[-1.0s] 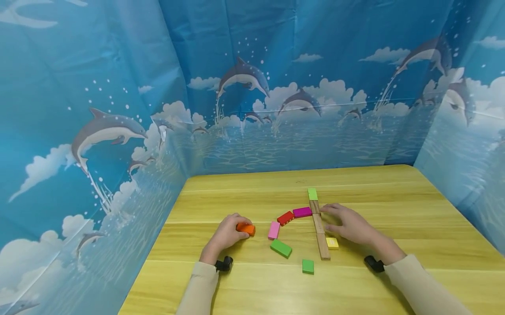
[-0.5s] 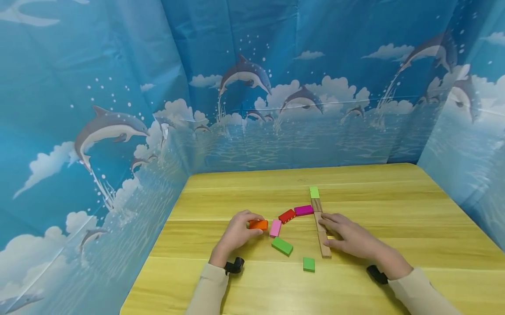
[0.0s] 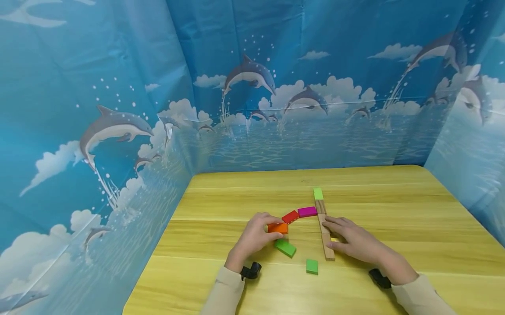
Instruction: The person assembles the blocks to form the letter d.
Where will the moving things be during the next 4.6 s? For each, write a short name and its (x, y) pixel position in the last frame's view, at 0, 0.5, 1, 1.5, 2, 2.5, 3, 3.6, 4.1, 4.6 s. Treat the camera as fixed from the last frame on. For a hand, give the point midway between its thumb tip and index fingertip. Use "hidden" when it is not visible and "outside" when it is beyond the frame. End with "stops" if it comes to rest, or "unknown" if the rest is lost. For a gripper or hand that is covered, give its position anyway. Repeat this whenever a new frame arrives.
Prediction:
orange rectangular block: (278, 228) (296, 236) (308, 249) (308, 253) (307, 256) stops
left hand: (295, 230) (313, 238) (326, 251) (325, 255) (321, 258) (319, 260) (319, 260) (310, 235) (306, 234) unknown

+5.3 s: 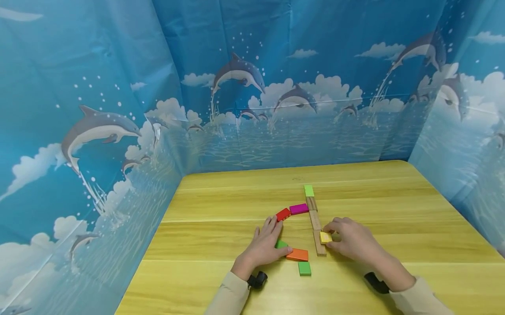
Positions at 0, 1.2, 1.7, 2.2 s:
small yellow block: (326, 237) (314, 251) (312, 255) (312, 255)
right hand: (336, 240) (325, 255) (323, 258) (322, 259)

